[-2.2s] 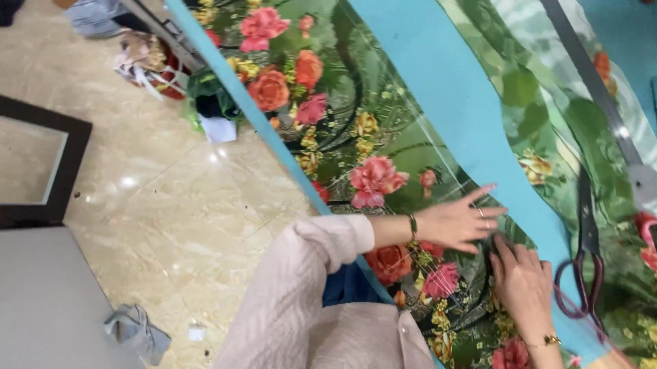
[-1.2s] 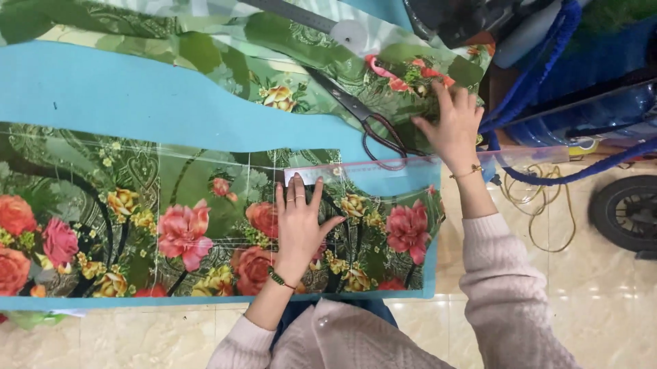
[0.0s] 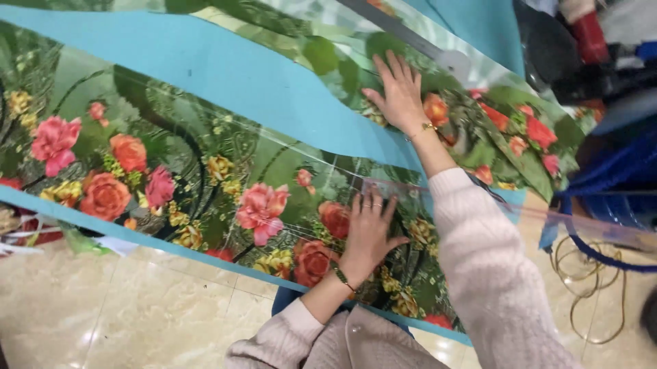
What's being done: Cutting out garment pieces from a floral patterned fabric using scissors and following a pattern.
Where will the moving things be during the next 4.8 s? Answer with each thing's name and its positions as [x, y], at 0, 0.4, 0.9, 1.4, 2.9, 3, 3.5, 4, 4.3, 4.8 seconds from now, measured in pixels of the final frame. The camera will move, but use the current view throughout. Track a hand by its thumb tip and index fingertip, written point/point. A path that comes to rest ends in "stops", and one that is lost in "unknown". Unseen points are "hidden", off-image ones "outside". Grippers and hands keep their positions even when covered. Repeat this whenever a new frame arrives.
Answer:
clear plastic ruler with red markings: [524, 211] [510, 207] [509, 209] [519, 214] [504, 215] [501, 210] [511, 218] [505, 217] [484, 208] [467, 211]
loose crumpled floral fabric: [447, 97] [428, 92] [425, 79] [413, 112] stops
light blue table cloth: [236, 77] [236, 77] [236, 77] [236, 77] [285, 93] [279, 90] [279, 92] [275, 86] [278, 92] [278, 92]
left hand: [410, 241]/[393, 193] [407, 241]/[390, 198] [407, 246]/[393, 198] [407, 241]/[391, 197] [388, 221]/[393, 196] [388, 220]/[392, 195] [388, 219]/[391, 195] [391, 221]/[396, 198] [390, 207]/[392, 191] [395, 213]/[398, 196]
right hand: [364, 89]/[375, 56] [311, 130]/[312, 96] [356, 86]/[364, 57] [399, 201]/[387, 178] [422, 306]/[409, 300] [413, 299]/[399, 295] [375, 291]/[367, 290] [375, 275]/[372, 276] [341, 252]/[333, 246] [314, 259]/[296, 249]

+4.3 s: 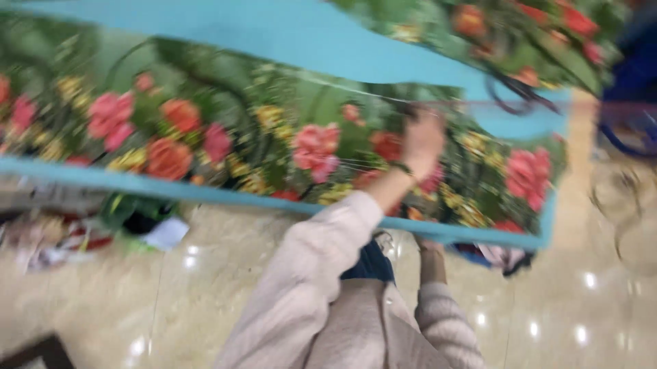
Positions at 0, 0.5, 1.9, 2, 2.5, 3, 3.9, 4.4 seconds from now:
clear plastic ruler with red markings: [539, 108] [524, 112] [479, 111] [477, 111] [480, 112] [481, 112] [485, 111] [491, 111]
right hand: [387, 198]/[379, 192] [368, 197]/[348, 191] [486, 266]/[486, 280] [482, 266]/[477, 270] [482, 248]/[488, 254] [494, 259]/[503, 251] [482, 251]/[479, 244] [486, 245]/[482, 238]

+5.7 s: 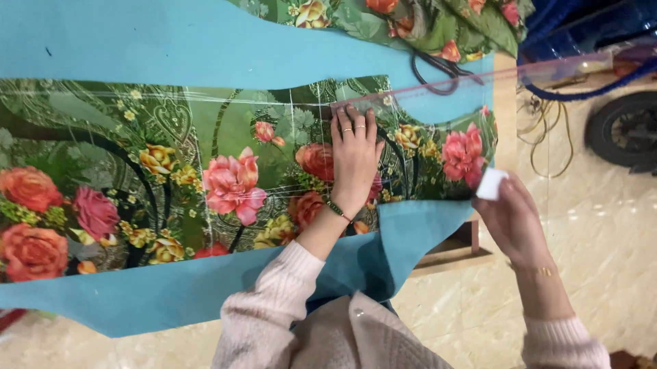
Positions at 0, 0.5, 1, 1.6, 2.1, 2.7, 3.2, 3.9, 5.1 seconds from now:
clear plastic ruler with red markings: [483, 80] [481, 77] [475, 78] [486, 75] [482, 78] [496, 79] [493, 78] [492, 85] [423, 95]
white tailor's chalk: [492, 184] [360, 87] [340, 97] [387, 77] [340, 97] [387, 85] [380, 92] [472, 239] hidden
left hand: [385, 143]/[367, 113] [395, 140]/[367, 114] [398, 143]/[369, 112] [396, 139]/[369, 109] [395, 138]/[371, 107] [393, 138]/[370, 110] [393, 137]/[370, 109] [393, 137]/[376, 106] [392, 131]/[380, 100]
right hand: [504, 183]/[500, 181] [356, 94]/[354, 83] [340, 100]/[338, 95] [382, 86]/[384, 75] [345, 99]/[347, 95] [394, 85]/[396, 83] [384, 92]/[385, 91] [475, 241]/[468, 238] [436, 232]/[429, 225]

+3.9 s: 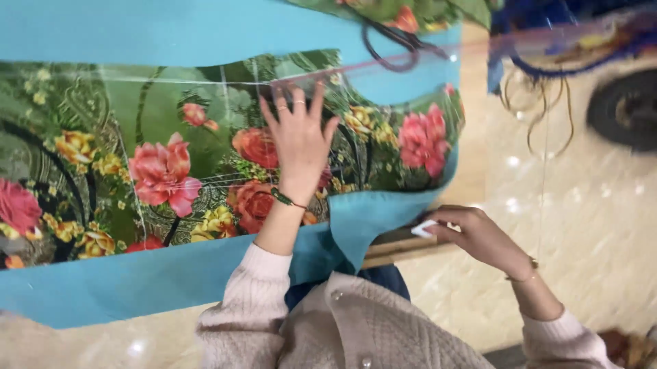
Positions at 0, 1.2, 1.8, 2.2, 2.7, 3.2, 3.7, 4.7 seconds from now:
clear plastic ruler with red markings: [447, 53] [381, 75] [385, 76] [390, 80] [398, 84] [406, 67] [454, 60] [463, 37]
loose crumpled floral fabric: [411, 12] [411, 12] [411, 12] [411, 12] [411, 12] [411, 12] [411, 12] outside
right hand: [427, 230]/[421, 227] [402, 217]/[395, 210] [411, 206]/[401, 203] [403, 197]/[400, 202] [389, 196]/[384, 185] [406, 245]/[395, 232] [441, 126]/[441, 112] outside

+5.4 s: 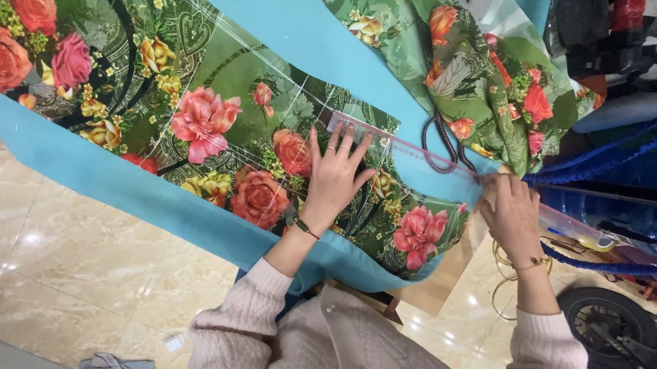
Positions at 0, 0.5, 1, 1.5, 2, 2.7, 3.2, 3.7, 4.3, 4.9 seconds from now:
clear plastic ruler with red markings: [483, 184] [481, 186] [479, 186] [522, 151] [487, 107] stops
left hand: [377, 170]/[370, 135] [356, 112]/[337, 102] [355, 106]/[346, 104] [352, 105]/[343, 101] [352, 107]/[344, 104] [353, 110]/[341, 108] [349, 127]/[342, 129] [348, 128]/[344, 122] [342, 141]/[350, 120] [364, 146]/[351, 118]
right hand: [486, 202]/[489, 183] [486, 204]/[485, 183] [487, 204]/[484, 184] [533, 185]/[550, 178] [384, 112]/[375, 85] [352, 101]/[351, 98] [351, 101]/[350, 97] [347, 100]/[351, 96] [345, 99]/[352, 95] [348, 96]/[352, 87]

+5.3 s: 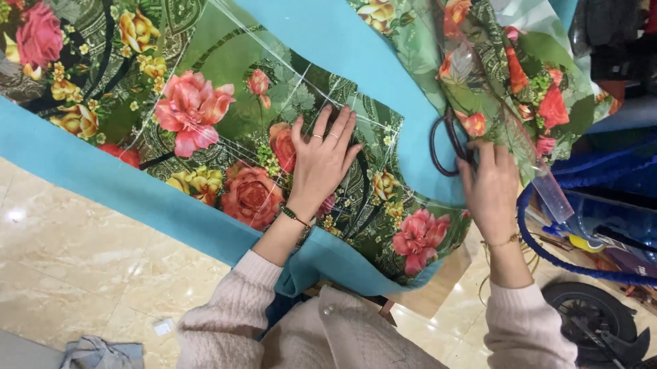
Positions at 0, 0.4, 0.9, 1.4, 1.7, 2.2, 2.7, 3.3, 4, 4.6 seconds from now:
large black tailor's scissors: [450, 121] [457, 130] [486, 175] [468, 182] [465, 168] [448, 150] [442, 151] [438, 150] [419, 145] [408, 143]
right hand: [458, 161]/[470, 146] [457, 161]/[474, 142] [496, 229]/[498, 189] [546, 237]/[498, 197] [538, 214]/[496, 178] [502, 194]/[467, 152] [486, 191]/[462, 155] [485, 186]/[466, 157] [476, 182]/[455, 150] [462, 179]/[446, 144]

